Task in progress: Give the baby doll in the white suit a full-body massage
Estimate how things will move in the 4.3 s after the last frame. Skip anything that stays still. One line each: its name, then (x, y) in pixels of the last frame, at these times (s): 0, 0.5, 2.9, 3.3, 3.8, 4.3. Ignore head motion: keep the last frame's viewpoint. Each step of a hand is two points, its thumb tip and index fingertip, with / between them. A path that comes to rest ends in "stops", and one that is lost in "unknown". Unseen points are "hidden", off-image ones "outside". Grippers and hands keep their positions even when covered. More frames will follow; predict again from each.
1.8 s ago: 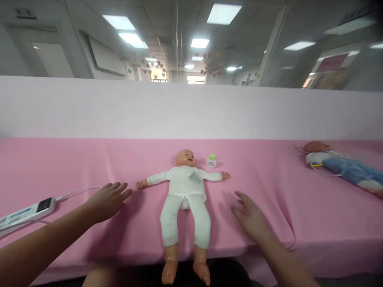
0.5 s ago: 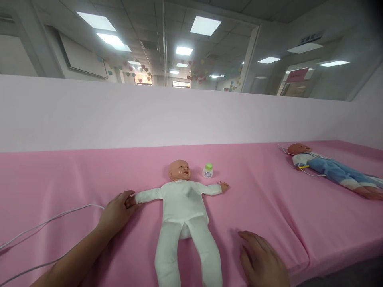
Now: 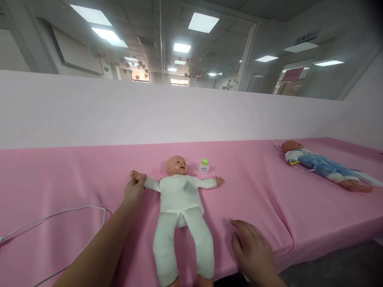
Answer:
right hand: (236, 235)/(232, 224) (220, 284)/(213, 248) (203, 237)/(200, 216) (186, 204)/(184, 191) (209, 259)/(202, 234) (211, 277)/(202, 254)

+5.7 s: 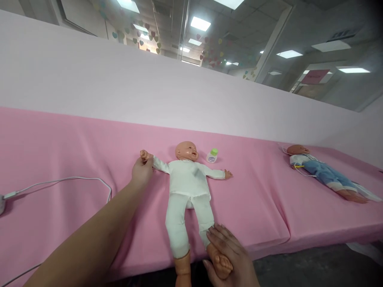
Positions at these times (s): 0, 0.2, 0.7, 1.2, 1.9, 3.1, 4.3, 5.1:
left hand: (153, 157)/(152, 160) (157, 158)/(156, 160) (177, 176)/(180, 167) (155, 157)/(155, 158) (176, 173)/(177, 164) (159, 159)/(156, 157) unknown
right hand: (210, 258)/(208, 234) (218, 245)/(214, 223) (193, 191)/(195, 175) (214, 247)/(213, 226) (208, 216)/(211, 196) (207, 258)/(208, 230) (214, 256)/(207, 234) (199, 204)/(198, 187)

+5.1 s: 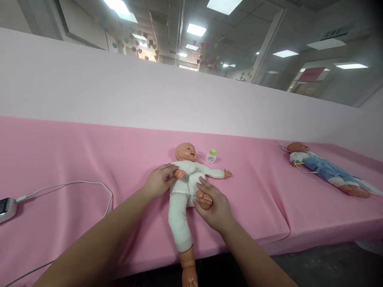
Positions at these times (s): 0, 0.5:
left hand: (177, 177)/(180, 169) (153, 161)/(149, 159)
right hand: (198, 202)/(197, 185) (218, 236)/(214, 215)

